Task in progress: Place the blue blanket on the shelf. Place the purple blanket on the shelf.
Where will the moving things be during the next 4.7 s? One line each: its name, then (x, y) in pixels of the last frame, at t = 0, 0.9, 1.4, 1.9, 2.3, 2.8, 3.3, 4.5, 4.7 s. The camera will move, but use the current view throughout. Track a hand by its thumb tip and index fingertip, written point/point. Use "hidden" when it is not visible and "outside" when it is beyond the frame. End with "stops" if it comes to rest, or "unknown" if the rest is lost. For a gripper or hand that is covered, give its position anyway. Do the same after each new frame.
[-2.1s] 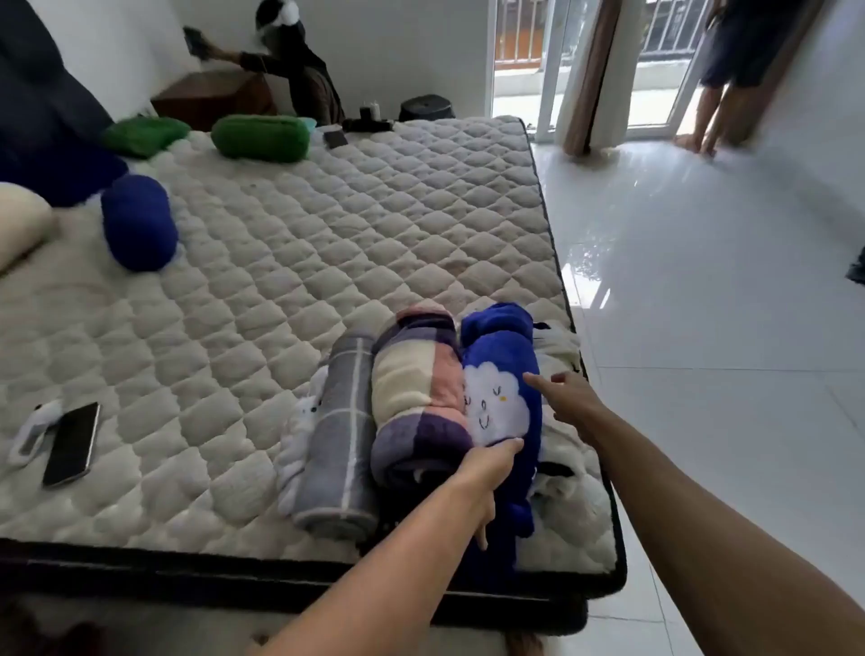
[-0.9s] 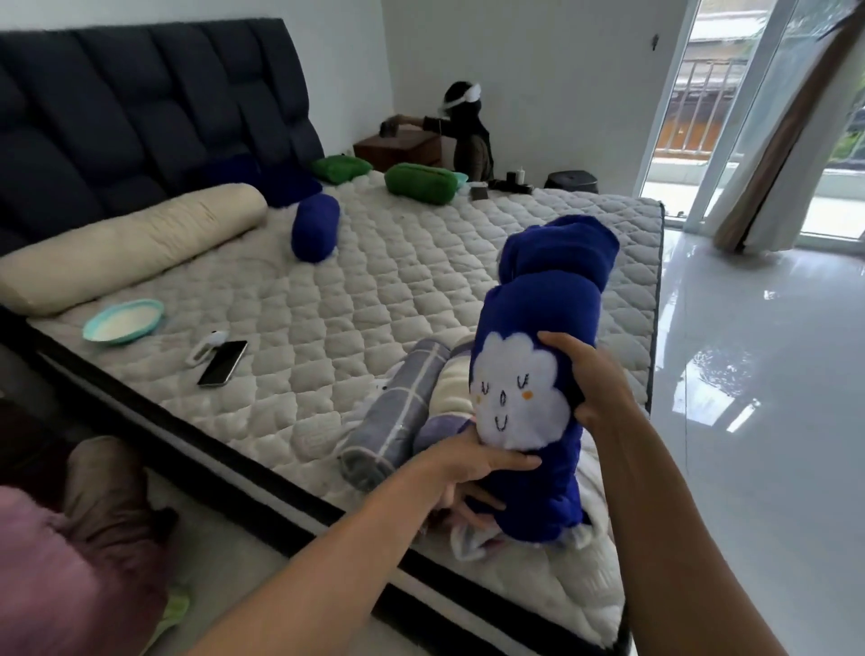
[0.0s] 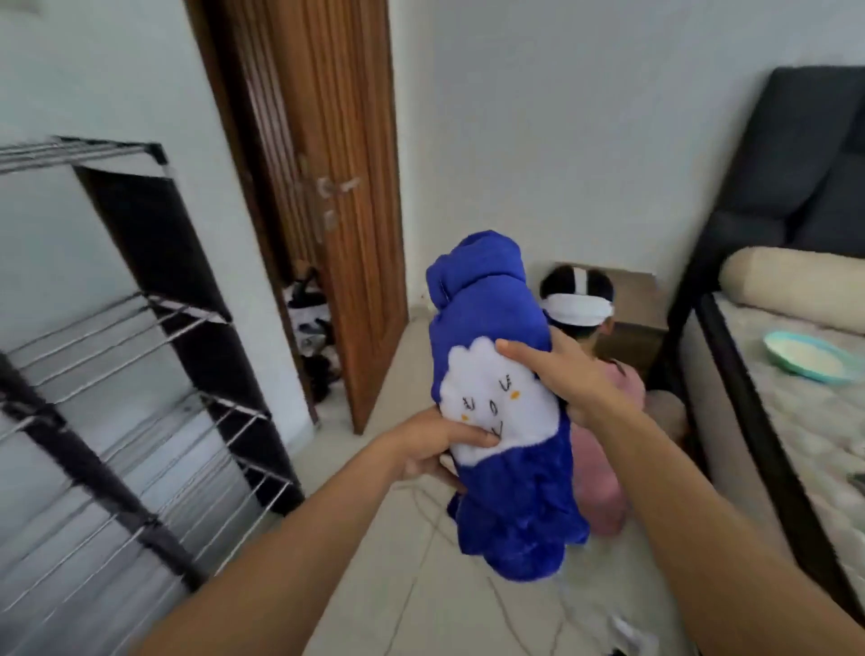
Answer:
blue blanket with cloud face: (500, 406) (179, 297) (159, 302) (168, 312) (156, 294) hidden hidden hidden hidden
left hand: (498, 445)/(497, 422) (157, 284)/(149, 285) (141, 284)/(137, 295) (154, 294)/(148, 310) (175, 266)/(167, 263) (519, 403)/(511, 405) outside outside unknown
right hand: (494, 339)/(505, 330) (139, 241)/(157, 229) (134, 263)/(147, 246) (159, 278)/(154, 278) (228, 297)/(221, 297) (557, 459)/(551, 453) outside unknown

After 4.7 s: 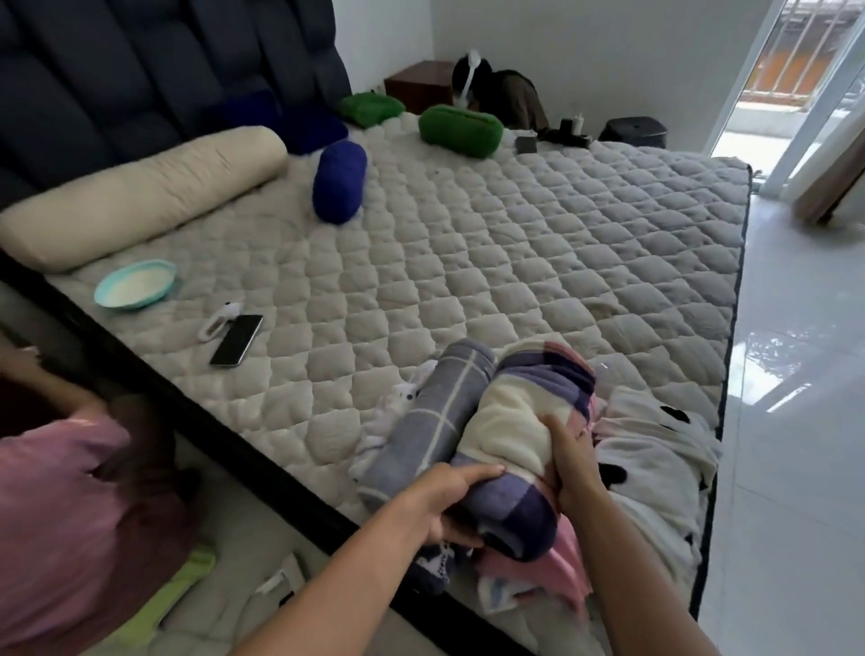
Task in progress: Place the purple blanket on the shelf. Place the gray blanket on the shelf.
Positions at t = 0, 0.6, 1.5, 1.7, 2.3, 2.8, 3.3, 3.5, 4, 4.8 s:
purple, cream and pink checked blanket: (524, 440) (88, 510) hidden hidden hidden hidden hidden hidden hidden hidden
left hand: (509, 470)/(499, 485) outside/(59, 623) unknown
right hand: (537, 413)/(553, 417) (106, 473)/(183, 408) unknown

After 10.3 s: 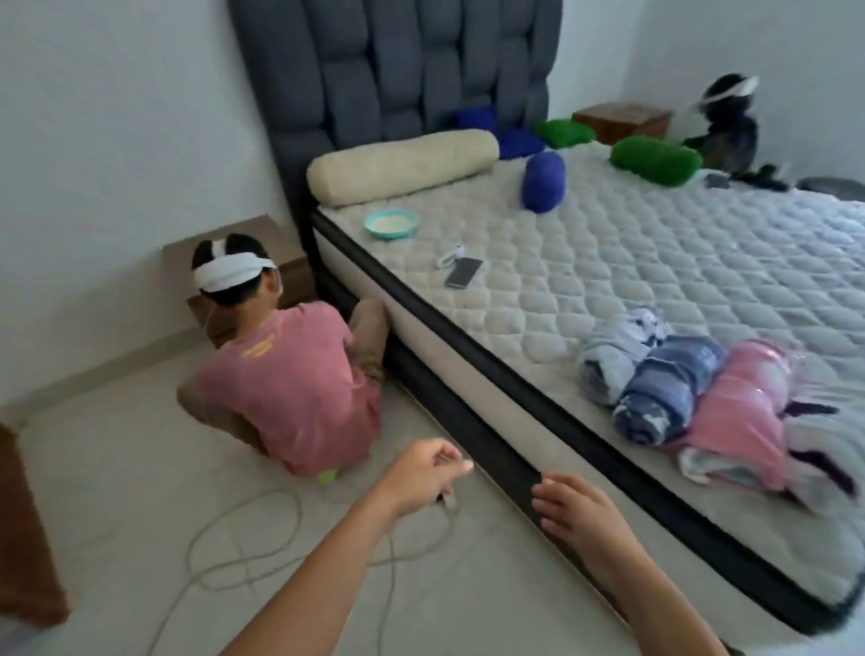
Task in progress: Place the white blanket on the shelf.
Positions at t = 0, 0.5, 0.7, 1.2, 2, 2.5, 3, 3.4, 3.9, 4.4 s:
white blanket with black patches: (822, 446) (822, 446) (822, 446) (819, 452) (813, 462) (823, 374) (571, 312) (277, 437) outside hidden
left hand: (469, 464)/(462, 465) (720, 426)/(718, 424) (778, 409)/(775, 408) (836, 395)/(812, 405) outside/(860, 420) outside/(844, 345) (600, 315)/(585, 307) (283, 499)/(261, 478) outside unknown
right hand: (543, 486)/(537, 480) (781, 440)/(782, 437) (847, 450)/(845, 449) outside outside/(863, 441) outside (642, 317)/(633, 291) (325, 480)/(302, 418) outside unknown

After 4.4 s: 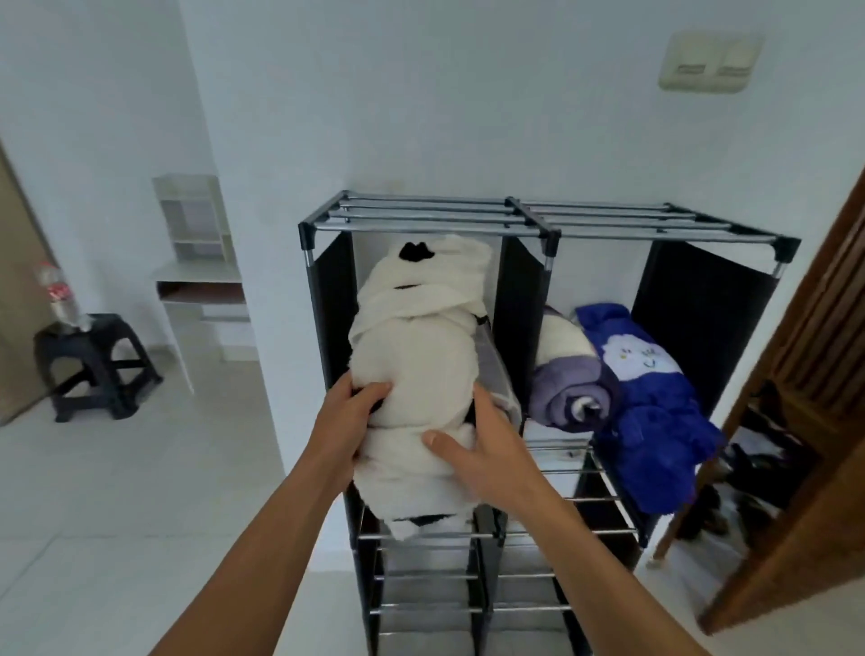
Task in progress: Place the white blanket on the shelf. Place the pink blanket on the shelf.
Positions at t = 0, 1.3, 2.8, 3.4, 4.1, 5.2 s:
white blanket with black patches: (416, 379) (398, 379) hidden hidden hidden hidden
left hand: (386, 383)/(390, 364) (395, 350)/(387, 340) unknown
right hand: (422, 430)/(445, 373) (420, 387)/(427, 372) unknown

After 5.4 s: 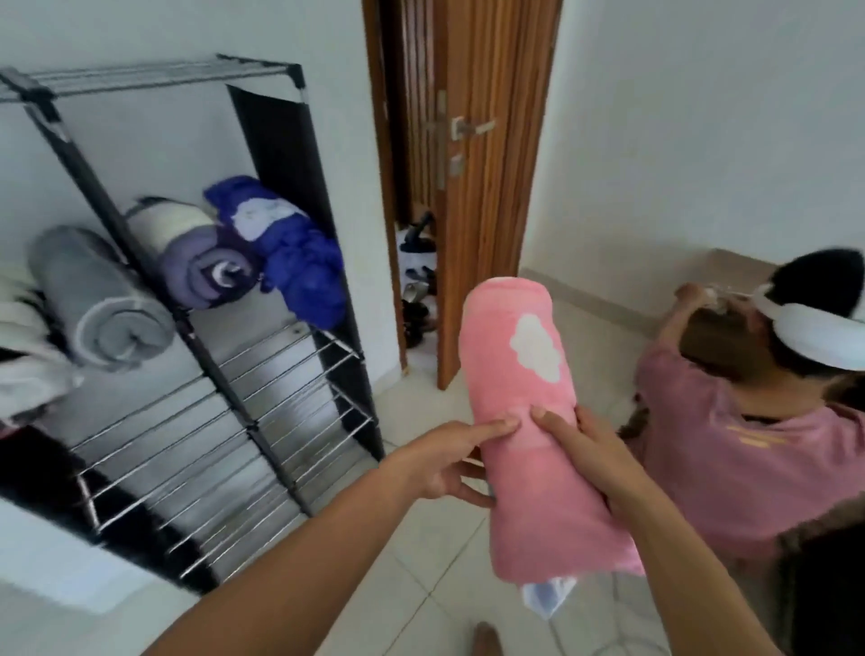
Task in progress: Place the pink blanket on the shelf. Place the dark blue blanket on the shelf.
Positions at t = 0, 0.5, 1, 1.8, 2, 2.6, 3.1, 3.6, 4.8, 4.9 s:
pink rolled blanket with white cloud: (537, 430) (391, 394) (325, 355) (312, 343) (307, 341) (319, 348) hidden hidden hidden hidden
left hand: (521, 423)/(510, 442) (386, 386)/(378, 409) (327, 358)/(317, 361) (314, 345)/(319, 356) (312, 350)/(315, 355) (383, 383)/(380, 391) (735, 618)/(719, 615) unknown
right hand: (539, 403)/(542, 403) (374, 372)/(397, 378) (322, 347)/(333, 341) (348, 357)/(346, 351) (337, 347)/(338, 344) (424, 400)/(434, 405) outside unknown

